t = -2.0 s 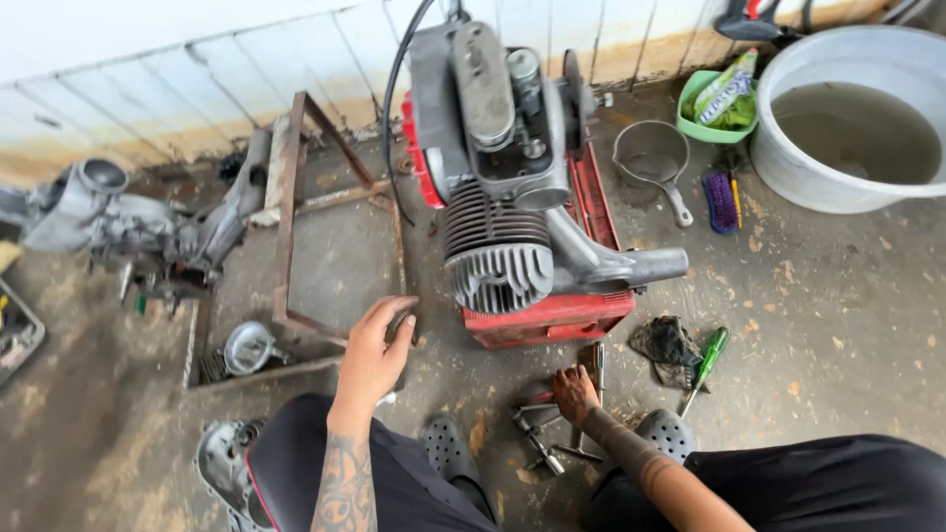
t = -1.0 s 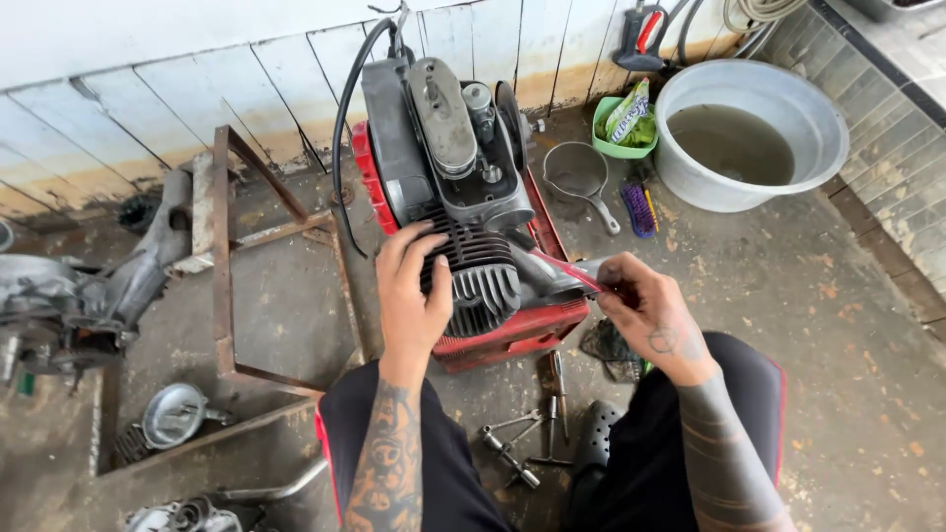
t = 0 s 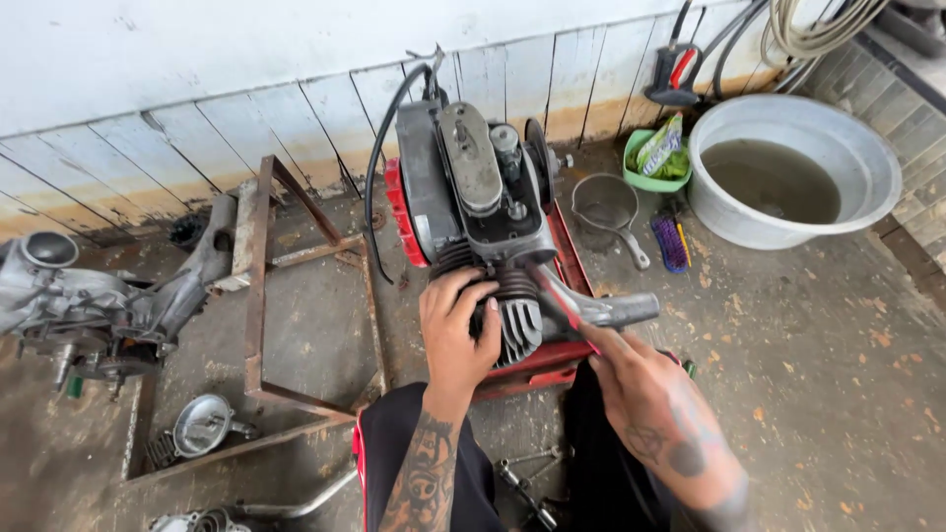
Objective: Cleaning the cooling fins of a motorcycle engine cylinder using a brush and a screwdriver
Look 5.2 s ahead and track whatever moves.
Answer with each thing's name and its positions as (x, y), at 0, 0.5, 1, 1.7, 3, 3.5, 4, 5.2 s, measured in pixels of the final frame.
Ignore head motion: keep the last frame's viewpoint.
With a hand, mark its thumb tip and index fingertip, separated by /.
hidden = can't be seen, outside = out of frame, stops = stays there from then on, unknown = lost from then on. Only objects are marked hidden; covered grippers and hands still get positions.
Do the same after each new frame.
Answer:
pink toothbrush: (565, 306) (528, 302) (533, 290) (578, 279) (539, 290) (554, 292) (576, 285) (526, 279)
left hand: (495, 305)/(496, 287) (490, 304)/(492, 285) (484, 297)/(493, 284) (483, 295)/(490, 277) (488, 299)/(495, 281) (484, 296)/(492, 279) stops
right hand: (602, 369)/(583, 330) (538, 369)/(534, 320) (544, 341)/(539, 305) (615, 293)/(601, 292) (546, 322)/(547, 312) (573, 332)/(575, 314) (594, 323)/(593, 294) (550, 324)/(545, 289)

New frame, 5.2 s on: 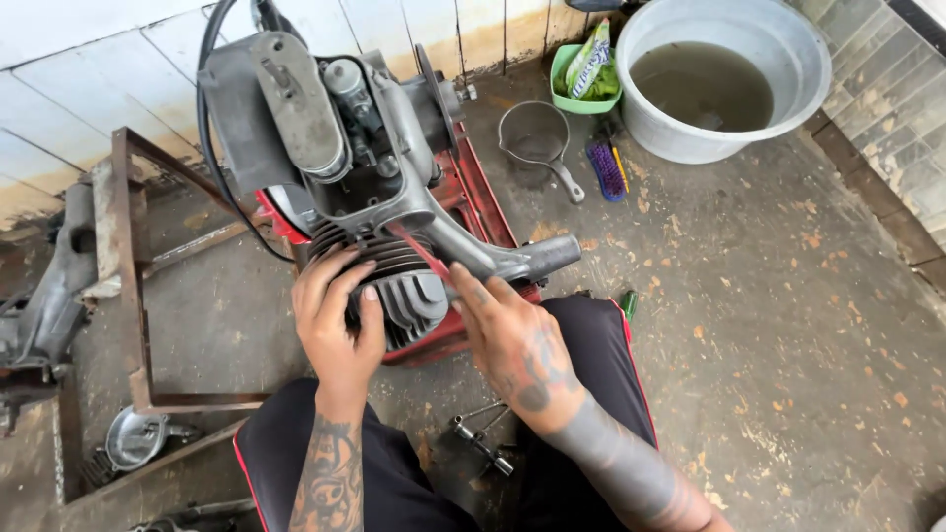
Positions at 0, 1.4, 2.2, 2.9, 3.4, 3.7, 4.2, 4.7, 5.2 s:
pink toothbrush: (427, 257) (450, 251) (449, 278) (447, 288) (469, 251) (462, 262) (434, 267) (460, 328) (407, 281)
left hand: (370, 283)/(377, 263) (380, 295)/(383, 273) (384, 302)/(374, 276) (377, 300)/(381, 275) (379, 300)/(385, 275) (381, 301)/(385, 276) (381, 305)/(386, 282) (383, 309)/(375, 279) (342, 301)/(334, 281)
right hand: (461, 305)/(452, 266) (458, 281)/(477, 272) (465, 314)/(462, 290) (470, 346)/(477, 335) (477, 279)/(479, 260) (481, 294)/(484, 266) (449, 306)/(436, 269) (502, 362)/(470, 326) (454, 320)/(429, 292)

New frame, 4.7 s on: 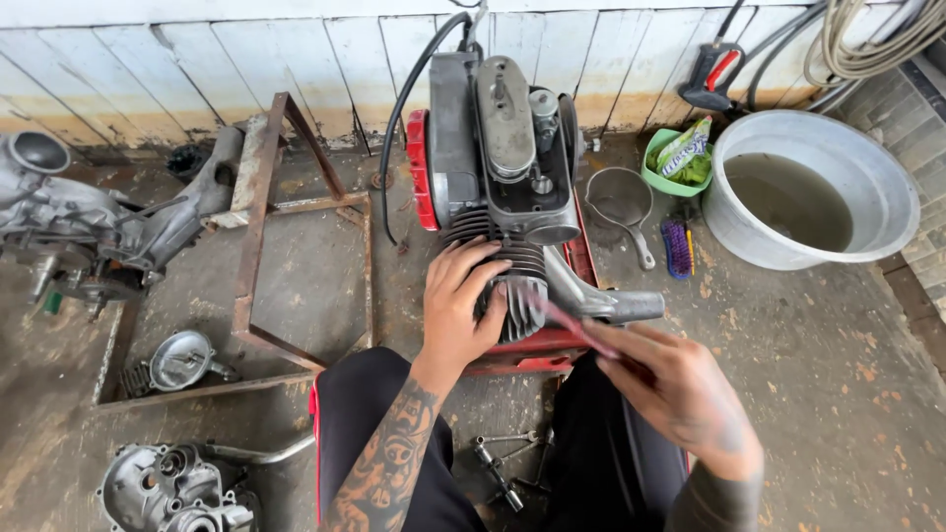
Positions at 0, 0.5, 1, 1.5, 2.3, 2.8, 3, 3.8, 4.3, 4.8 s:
pink toothbrush: (573, 327) (532, 274) (583, 337) (597, 350) (554, 339) (562, 343) (537, 340) (544, 341) (527, 349) (506, 347)
left hand: (503, 292)/(508, 264) (473, 273)/(473, 254) (476, 274)/(474, 260) (468, 271)/(465, 256) (444, 292)/(428, 281) (449, 315)/(489, 305) (453, 312)/(487, 298) (458, 316)/(488, 303) (449, 313)/(485, 312) (451, 307)/(484, 311)
right hand: (604, 368)/(585, 327) (563, 320)/(549, 289) (608, 347)/(597, 338) (629, 366)/(620, 350) (594, 372)/(584, 350) (605, 382)/(588, 350) (569, 392)/(555, 346) (576, 396)/(564, 358) (572, 395)/(551, 355) (548, 376)/(532, 353)

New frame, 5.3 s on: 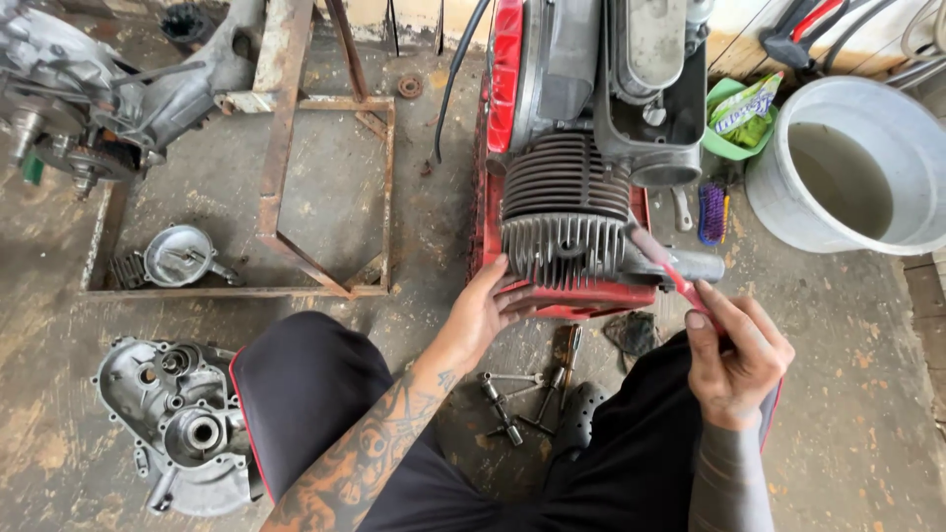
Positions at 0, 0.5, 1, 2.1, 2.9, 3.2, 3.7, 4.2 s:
pink toothbrush: (673, 275) (642, 249) (634, 250) (633, 240) (654, 266) (672, 312) (626, 381) (626, 373)
left hand: (502, 256)/(515, 260) (543, 295)/(506, 228) (536, 196)/(507, 165) (532, 185)/(514, 173) (535, 219)/(512, 186) (558, 244)/(524, 197) (554, 256)/(512, 200) (528, 239)/(501, 195)
right hand: (687, 313)/(695, 286) (661, 289)/(659, 259) (649, 290)/(647, 261) (660, 278)/(656, 254) (671, 294)/(671, 282) (697, 326)/(698, 318) (662, 394)/(654, 386) (660, 372)/(666, 351)

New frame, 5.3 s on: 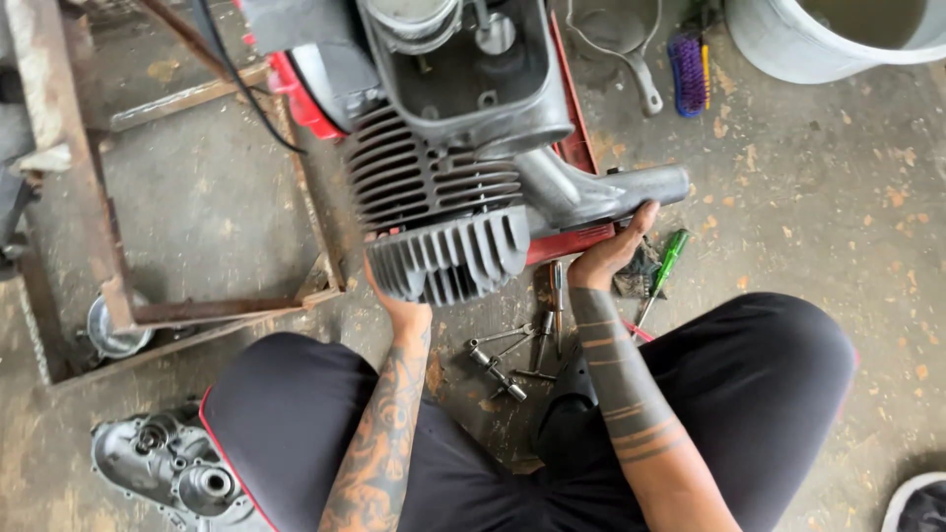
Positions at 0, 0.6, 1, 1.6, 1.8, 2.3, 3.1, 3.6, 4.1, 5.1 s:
pink toothbrush: (636, 331) (636, 331) (636, 331) (636, 331) (636, 331) (636, 331) (636, 331) (636, 331) (631, 323) (615, 328)
grey engine with finned cylinder and red fan cover: (436, 96) (415, 126) (421, 145) (382, 142) (366, 88) (393, 37) outside stops
red plastic crate: (550, 241) (550, 235) (561, 234) (537, 240) (530, 223) (498, 251) (460, 279) stops
left hand: (396, 231)/(405, 205) (384, 218)/(393, 195) (300, 257)/(312, 237) (395, 213)/(399, 196) (396, 215)/(398, 200) (384, 233)/(372, 214) (478, 371)/(462, 335) (476, 328)/(472, 323) (471, 353)/(458, 331) outside/(329, 468)
right hand: (657, 202)/(650, 201) (620, 219)/(656, 207) (652, 219)/(674, 205) (605, 209)/(638, 197) (626, 177)/(624, 163) (622, 177)/(606, 157) (650, 346)/(658, 336) (647, 320)/(657, 309) (634, 336)/(650, 333) (667, 403)/(651, 372)

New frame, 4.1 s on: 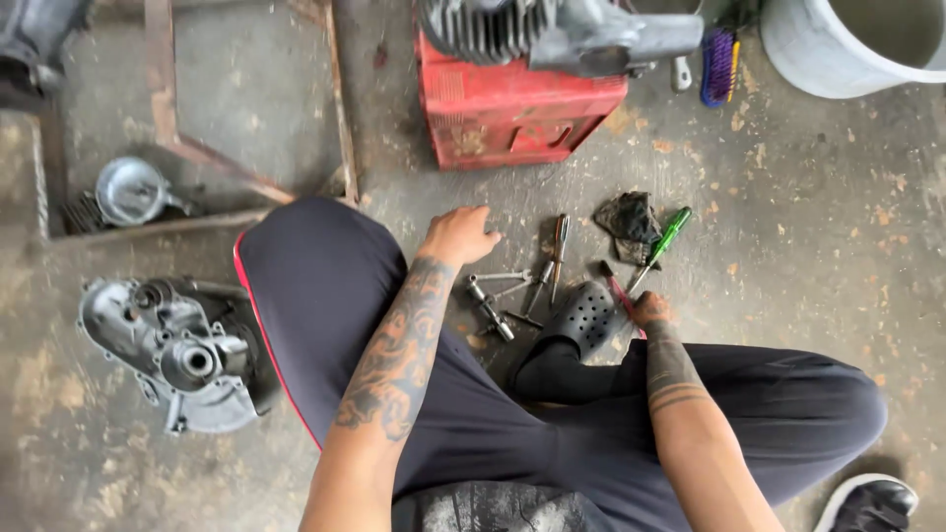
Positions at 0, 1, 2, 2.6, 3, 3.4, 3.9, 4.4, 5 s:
pink toothbrush: (624, 300) (651, 146) outside outside outside outside outside outside (574, 7)
left hand: (493, 236)/(481, 223) (440, 202)/(432, 110) (446, 19)/outside (453, 55)/outside (453, 60)/outside (454, 64)/outside (452, 69)/outside (449, 79)/outside (450, 73)/outside
right hand: (626, 305)/(641, 307) (691, 190)/(680, 171) outside outside outside outside outside outside/(648, 10) outside/(626, 36)

